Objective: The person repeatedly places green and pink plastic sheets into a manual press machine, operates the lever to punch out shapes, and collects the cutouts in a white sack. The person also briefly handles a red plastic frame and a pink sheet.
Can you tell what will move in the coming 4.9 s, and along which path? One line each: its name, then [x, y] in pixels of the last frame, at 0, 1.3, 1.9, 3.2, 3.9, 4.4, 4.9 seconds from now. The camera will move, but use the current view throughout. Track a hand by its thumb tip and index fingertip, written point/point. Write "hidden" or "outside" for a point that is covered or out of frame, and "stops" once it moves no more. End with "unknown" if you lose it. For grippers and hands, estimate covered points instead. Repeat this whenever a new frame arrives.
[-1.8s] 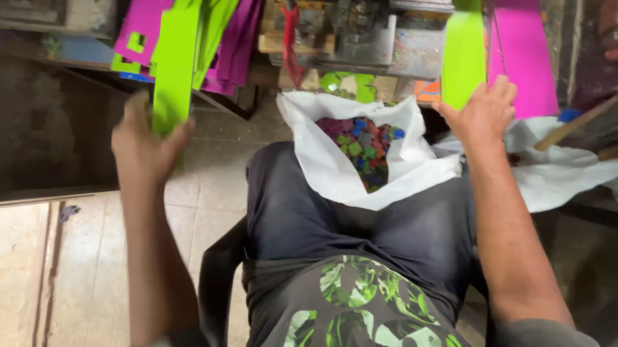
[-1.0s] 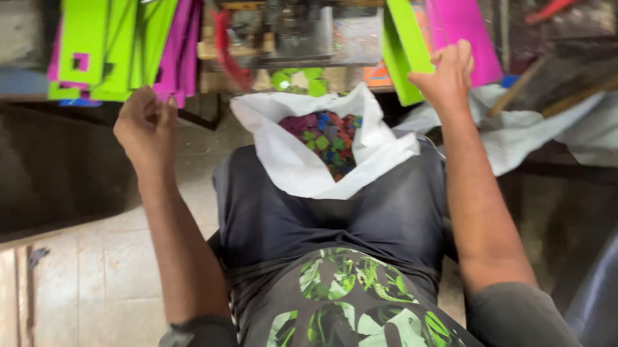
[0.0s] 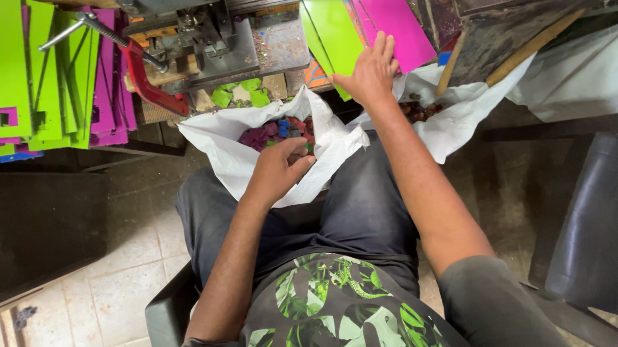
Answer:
green plastic sheet: [335, 37] [303, 23] [294, 15] [284, 15] [259, 25] stops
left hand: [313, 160]/[304, 141] [284, 64]/[277, 29] [273, 83]/[249, 43] [261, 91]/[241, 47] [239, 97]/[215, 59] stops
right hand: [334, 78]/[369, 52] [346, 45]/[354, 3] [341, 31]/[348, 1] [335, 30]/outside [310, 41]/[325, 7] [323, 44]/[341, 10] [319, 40]/[327, 9]

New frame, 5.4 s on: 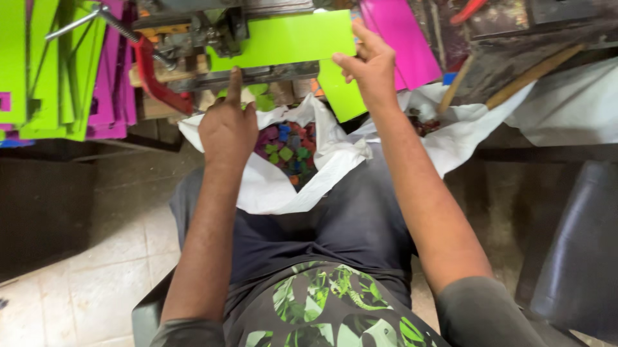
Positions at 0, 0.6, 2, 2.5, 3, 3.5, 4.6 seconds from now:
green plastic sheet: [280, 40] [287, 38] [112, 172] outside outside stops
green plastic sheet: [341, 92] [341, 92] [341, 92] [322, 61] [363, 49] [328, 52] [262, 33]
left hand: [252, 108]/[234, 67] [258, 109]/[235, 67] [96, 234]/[19, 205] [57, 108]/outside [259, 144]/[244, 128] [290, 51]/[295, 52] [254, 100]/[224, 61]
right hand: [337, 55]/[346, 20] [347, 44]/[350, 23] [331, 86]/[345, 65] [322, 103]/[357, 72] [367, 64]/[389, 46] [381, 81]/[381, 43] [318, 54]/[330, 23]

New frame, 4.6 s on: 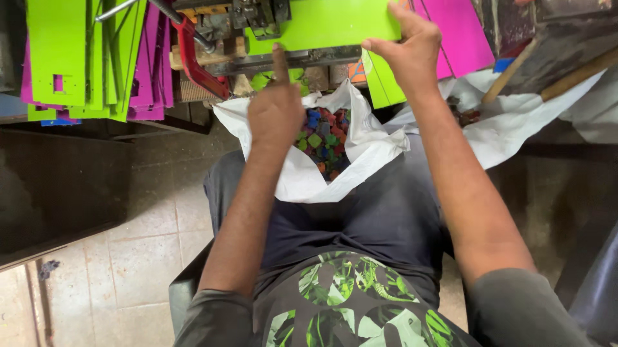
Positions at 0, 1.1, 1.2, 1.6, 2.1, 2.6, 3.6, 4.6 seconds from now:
green plastic sheet: [323, 24] [323, 28] [317, 27] [314, 30] [314, 31] [324, 31] [71, 89] [59, 59]
green plastic sheet: [388, 82] [388, 82] [388, 82] [388, 82] [388, 82] [388, 82] [388, 82] [388, 54]
left hand: [298, 89]/[270, 48] [300, 98]/[269, 53] [292, 97]/[264, 51] [290, 100]/[262, 55] [292, 100]/[262, 55] [301, 104]/[269, 57] [111, 149]/[53, 112] [313, 137]/[302, 119]
right hand: [370, 42]/[386, 7] [366, 45]/[385, 5] [362, 44]/[382, 1] [366, 39]/[381, 5] [377, 29]/[379, 7] [391, 27]/[394, 7] [388, 66]/[396, 52] [386, 89]/[416, 84]

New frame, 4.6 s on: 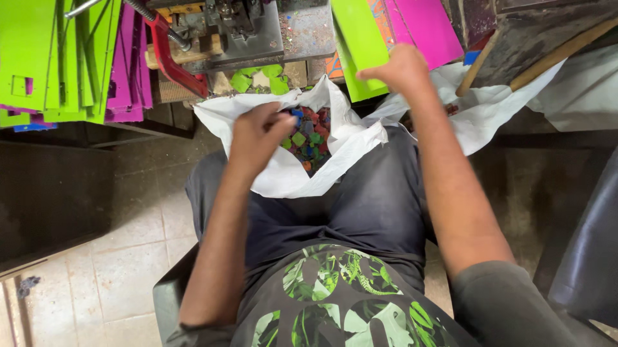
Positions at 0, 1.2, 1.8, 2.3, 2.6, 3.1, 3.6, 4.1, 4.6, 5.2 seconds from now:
green plastic sheet: [362, 39] [323, 6] [299, 15] [300, 14] [302, 14] [298, 14] [298, 13] [320, 13] [315, 85] outside
left hand: [292, 120]/[281, 104] [304, 71]/[286, 33] [287, 87]/[257, 41] [286, 88]/[259, 40] [288, 88]/[260, 39] [288, 88]/[259, 40] [288, 88]/[258, 40] [297, 87]/[272, 42] [311, 155]/[281, 100] [55, 92]/outside
right hand: [363, 76]/[393, 71] [376, 25]/outside [349, 32]/outside [350, 32]/outside [353, 30]/outside [359, 19]/outside [358, 19]/outside [379, 12]/outside [385, 33]/[374, 16] [390, 47]/[434, 11]

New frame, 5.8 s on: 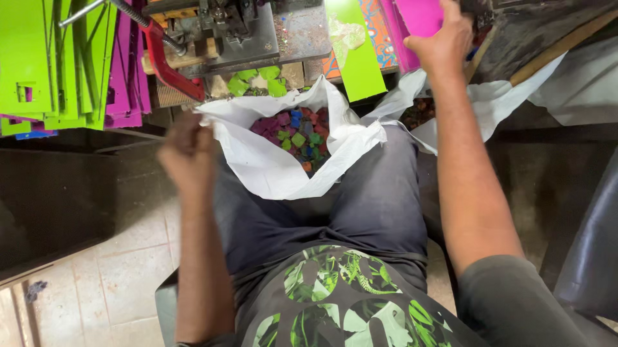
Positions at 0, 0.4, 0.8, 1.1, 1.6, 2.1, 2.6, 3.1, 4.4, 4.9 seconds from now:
pink plastic sheet: [421, 19] [368, 66] [355, 15] [344, 11] [296, 18] [302, 20] [302, 21] [303, 15] [301, 20] [341, 48]
left hand: [210, 123]/[201, 114] [325, 65]/[329, 64] [293, 36]/[315, 54] [301, 73]/[284, 29] [273, 94]/[246, 50] [275, 93]/[246, 49] [275, 94]/[246, 49] [274, 97]/[246, 49] [292, 104]/[256, 58] [301, 115]/[256, 74]
right hand: [404, 39]/[436, 2] [409, 85]/[401, 39] [387, 37]/[399, 0] [379, 27]/outside [336, 32]/outside [337, 34]/[352, 0] [337, 34]/[354, 0] [345, 28]/outside [356, 21]/outside [406, 14]/outside

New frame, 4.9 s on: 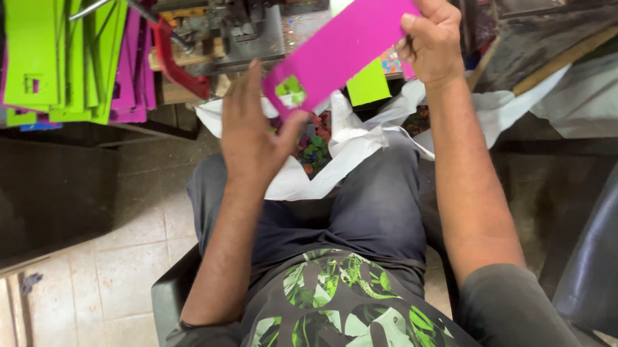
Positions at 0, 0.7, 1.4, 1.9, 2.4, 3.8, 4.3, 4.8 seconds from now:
pink plastic sheet: [340, 50] [163, 165] [83, 104] [10, 47] stops
pink plastic sheet: [408, 67] [408, 67] [417, 25] [406, 30] [342, 30] [298, 25] stops
left hand: [297, 116]/[252, 73] [180, 223]/[145, 184] [135, 110]/[107, 96] [298, 115]/[279, 73] [293, 91]/[280, 45] [271, 93]/[235, 52] stops
right hand: [407, 20]/outside [351, 54]/[345, 33] [401, 56]/[431, 37] [409, 63]/[421, 6] [384, 67]/[381, 26] [337, 40]/[359, 9] [340, 41]/[358, 1] [356, 24]/[350, 25]

